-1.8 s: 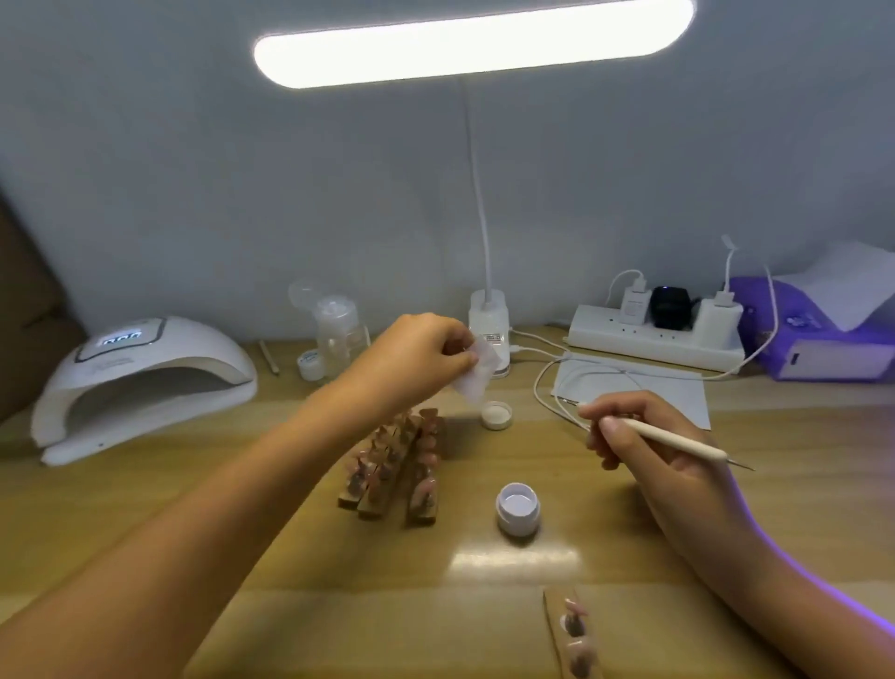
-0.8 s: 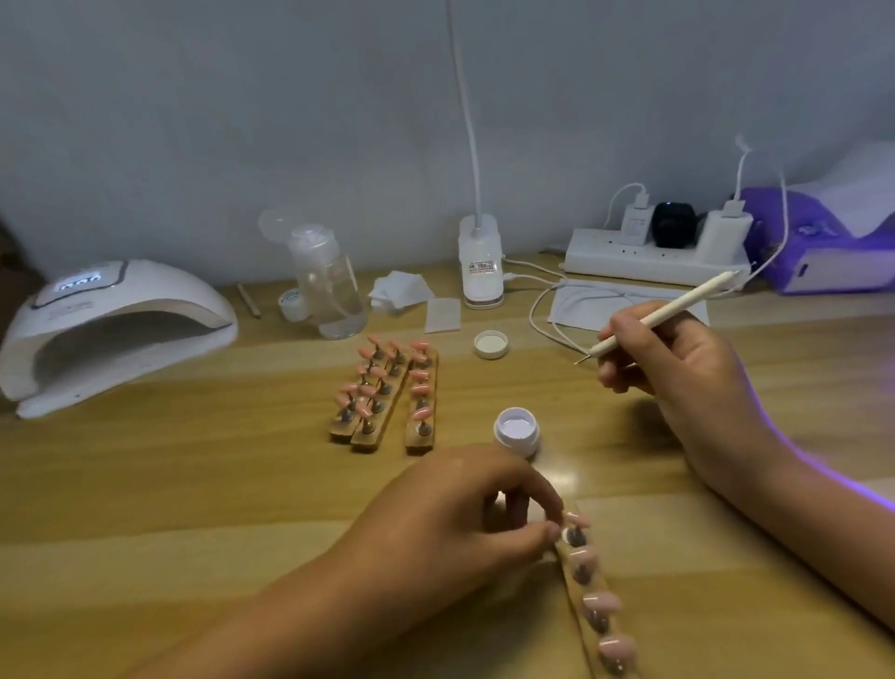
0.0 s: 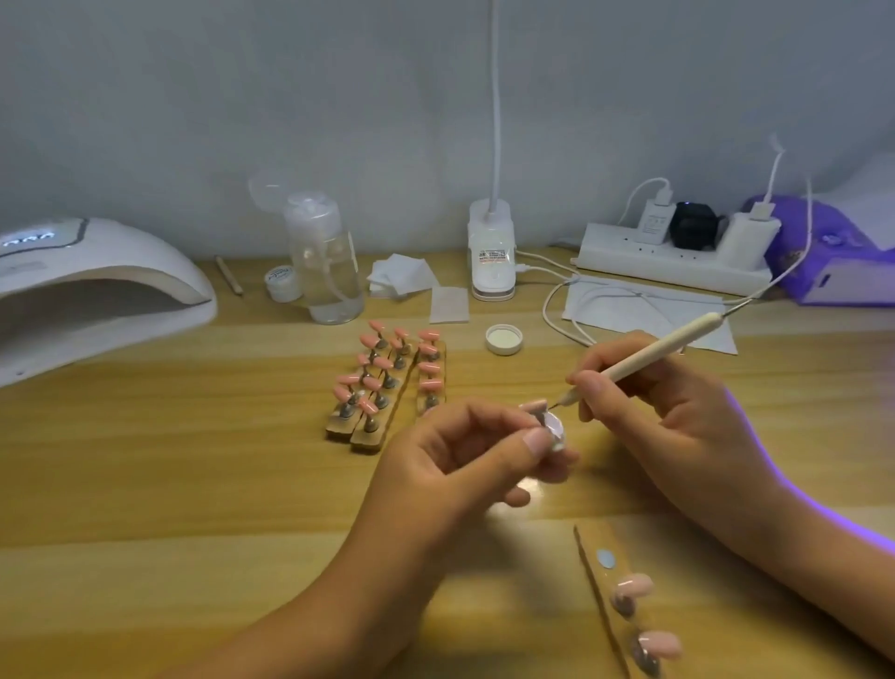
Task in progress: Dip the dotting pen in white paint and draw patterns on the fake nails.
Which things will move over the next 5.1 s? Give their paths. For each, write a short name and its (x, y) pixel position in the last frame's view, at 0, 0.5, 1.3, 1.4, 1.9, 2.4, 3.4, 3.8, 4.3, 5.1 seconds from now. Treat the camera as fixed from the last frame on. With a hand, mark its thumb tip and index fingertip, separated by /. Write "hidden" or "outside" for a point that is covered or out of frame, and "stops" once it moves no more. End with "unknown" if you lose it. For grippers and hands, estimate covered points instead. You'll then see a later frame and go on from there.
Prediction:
cream dotting pen: (645, 357) (620, 379) (696, 345) (728, 366) (725, 406) (718, 411) (721, 393) (694, 367) (669, 355) (666, 365)
small white paint jar: (552, 431) (552, 431) (552, 431) (552, 431) (552, 431) (552, 431) (552, 431) (547, 441) (579, 472) (579, 472)
pink fake nail on metal stand: (534, 410) (507, 387) (568, 444) (576, 451) (581, 455) (584, 461) (560, 439) (535, 419) (518, 412) (541, 423)
left hand: (551, 447)/(551, 440) (514, 424)/(519, 401) (568, 466)/(579, 452) (575, 472)/(586, 458) (580, 478)/(583, 474) (580, 487)/(587, 481) (563, 457)/(573, 452) (540, 421)/(544, 427) (531, 416)/(535, 429) (546, 448)/(560, 438)
right hand: (575, 380)/(569, 384) (562, 407)/(553, 410) (596, 376)/(616, 370) (627, 371)/(650, 367) (609, 377)/(660, 418) (603, 411)/(664, 428) (629, 361)/(627, 365) (613, 359)/(587, 368) (607, 382)/(592, 387) (600, 394)/(587, 403)

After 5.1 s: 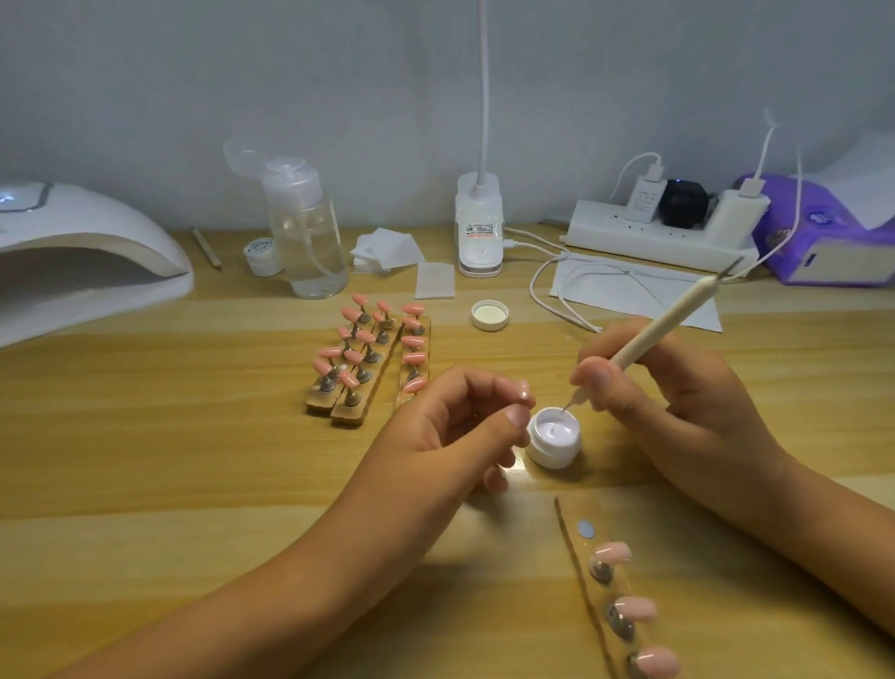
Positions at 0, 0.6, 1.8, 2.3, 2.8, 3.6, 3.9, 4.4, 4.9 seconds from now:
cream dotting pen: (650, 335) (705, 366) (703, 381) (701, 382) (680, 309) (601, 355) (595, 355) (694, 306) (711, 371)
pink fake nail on metal stand: (523, 393) (563, 429) (565, 434) (565, 435) (536, 400) (534, 397) (531, 396) (547, 412) (563, 431)
left hand: (528, 418)/(542, 408) (566, 451)/(564, 438) (565, 457)/(563, 448) (567, 460)/(565, 451) (546, 431)/(546, 417) (535, 423)/(543, 410) (536, 423)/(544, 411) (547, 439)/(558, 424) (564, 456)/(570, 453)
right hand: (583, 365)/(571, 374) (635, 320)/(628, 352) (577, 375)/(642, 400) (595, 378)/(643, 399) (603, 328)/(587, 318) (550, 394)/(546, 402) (546, 393)/(539, 400) (610, 323)/(635, 327) (617, 341)/(641, 373)

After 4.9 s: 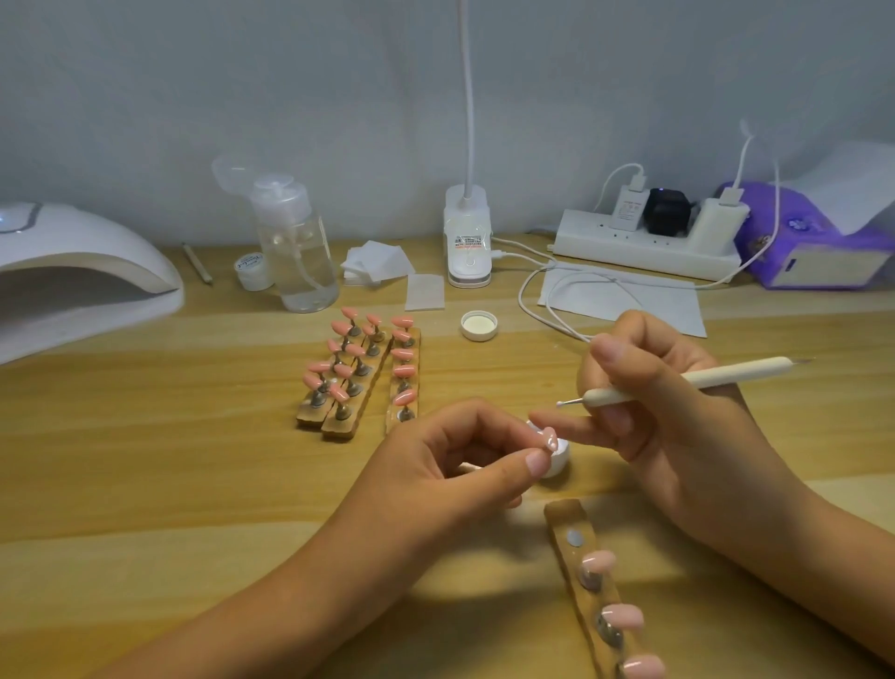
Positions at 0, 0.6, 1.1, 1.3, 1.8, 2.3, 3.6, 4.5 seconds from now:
cream dotting pen: (688, 381) (677, 386) (675, 387) (672, 390) stops
right hand: (598, 352)/(622, 383) (579, 366)/(627, 398) (579, 369)/(629, 399) (575, 369)/(626, 402) (577, 367)/(623, 398) (560, 375)/(624, 400) (562, 383)/(622, 403) (570, 373)/(625, 402)

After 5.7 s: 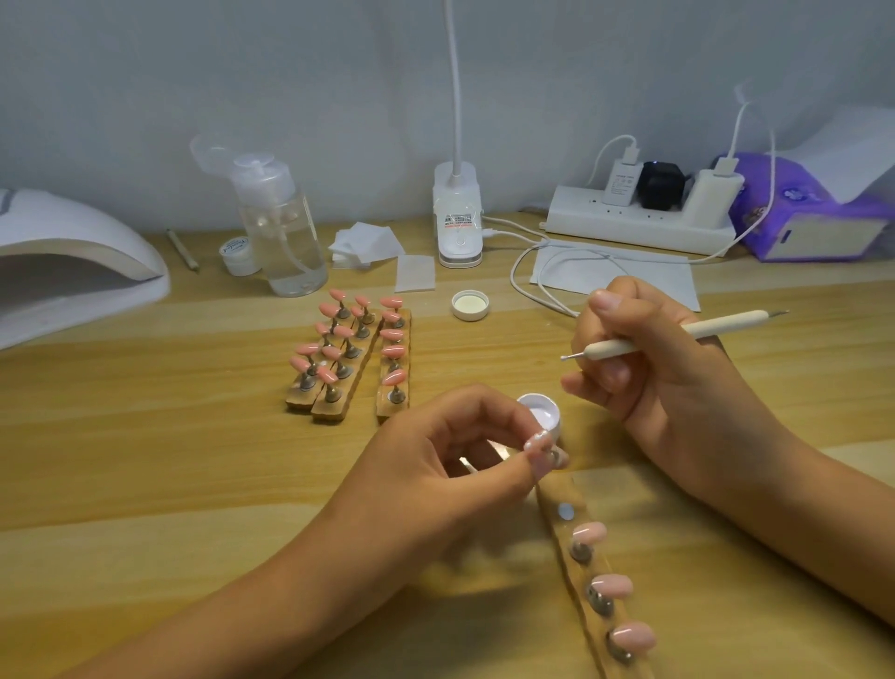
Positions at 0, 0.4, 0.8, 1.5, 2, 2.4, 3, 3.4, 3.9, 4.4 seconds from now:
cream dotting pen: (677, 333) (683, 331) (664, 301) (630, 303) (586, 325) (582, 331) (690, 346) (675, 356) (668, 363) (668, 363)
pink fake nail on metal stand: (538, 445) (571, 488) (573, 498) (582, 492) stops
pink fake nail on metal stand: (586, 540) (586, 540) (586, 540) (601, 542) (519, 414) (503, 383) (530, 399) (533, 403) stops
left hand: (566, 467)/(549, 456) (588, 496)/(579, 486) (569, 519)/(566, 505) (607, 539)/(604, 536) (532, 447)/(541, 463) (505, 413)/(512, 416) (534, 424)/(536, 411) (542, 429)/(540, 423) (544, 436)/(538, 434) (538, 438)/(537, 433)
right hand: (590, 296)/(621, 340) (605, 267)/(606, 318) (580, 312)/(563, 289) (546, 340)/(539, 338) (536, 363)/(529, 374) (532, 369)/(524, 378) (590, 316)/(629, 339) (559, 350)/(626, 369) (573, 355)/(618, 373) (559, 359)/(616, 371)

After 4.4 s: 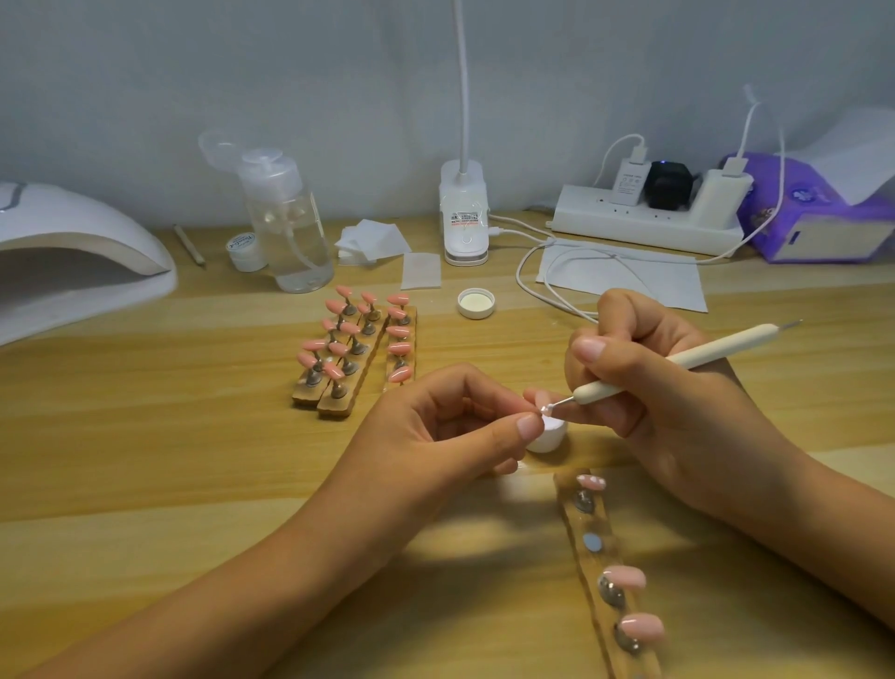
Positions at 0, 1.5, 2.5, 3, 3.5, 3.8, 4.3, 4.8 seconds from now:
cream dotting pen: (677, 363) (626, 312) (706, 350) (682, 356) (679, 361) stops
pink fake nail on metal stand: (541, 405) (519, 389) (533, 406) (542, 413) stops
left hand: (545, 436)/(545, 431) (524, 417)/(531, 405) (550, 436)/(547, 418) (548, 448)/(553, 432) (550, 449)/(554, 438) stops
right hand: (567, 358)/(624, 370) (560, 333)/(552, 368) (593, 329)/(629, 338) (576, 345)/(621, 370) (574, 355)/(616, 371) stops

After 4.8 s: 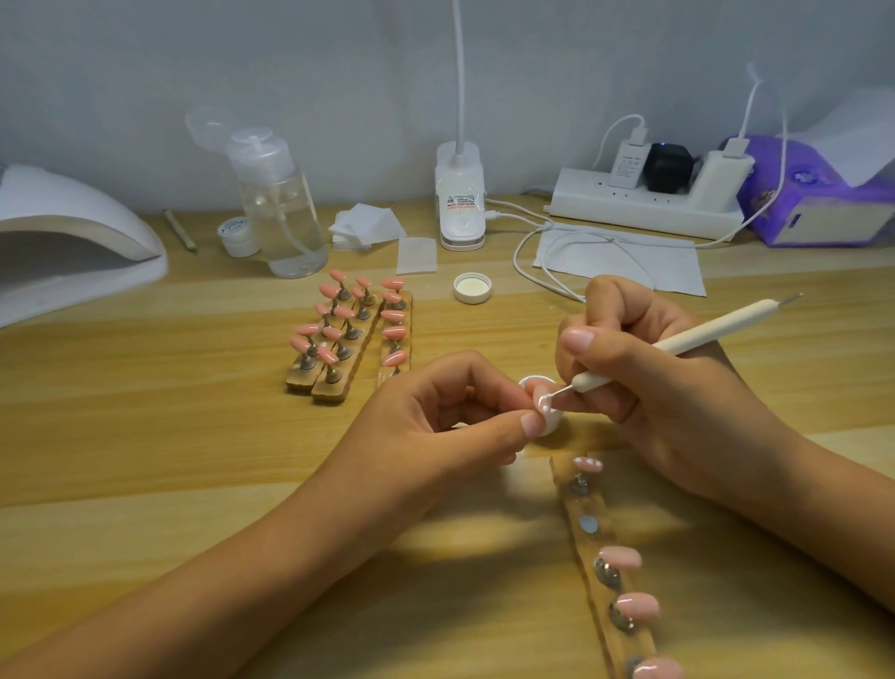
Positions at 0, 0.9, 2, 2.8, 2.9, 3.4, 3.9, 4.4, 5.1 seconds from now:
cream dotting pen: (677, 344) (650, 304) (708, 323) (718, 321) (708, 334) (679, 335) (674, 339) stops
pink fake nail on metal stand: (541, 400) (522, 378) (539, 401) (549, 411) stops
left hand: (548, 433)/(552, 422) (529, 406)/(538, 394) (546, 429)/(547, 413) (546, 440)/(545, 428) stops
right hand: (572, 339)/(619, 355) (558, 319)/(550, 343) (580, 312)/(631, 335) (581, 301)/(612, 332) (570, 321)/(608, 325) (555, 338)/(619, 360) (564, 343)/(613, 358) stops

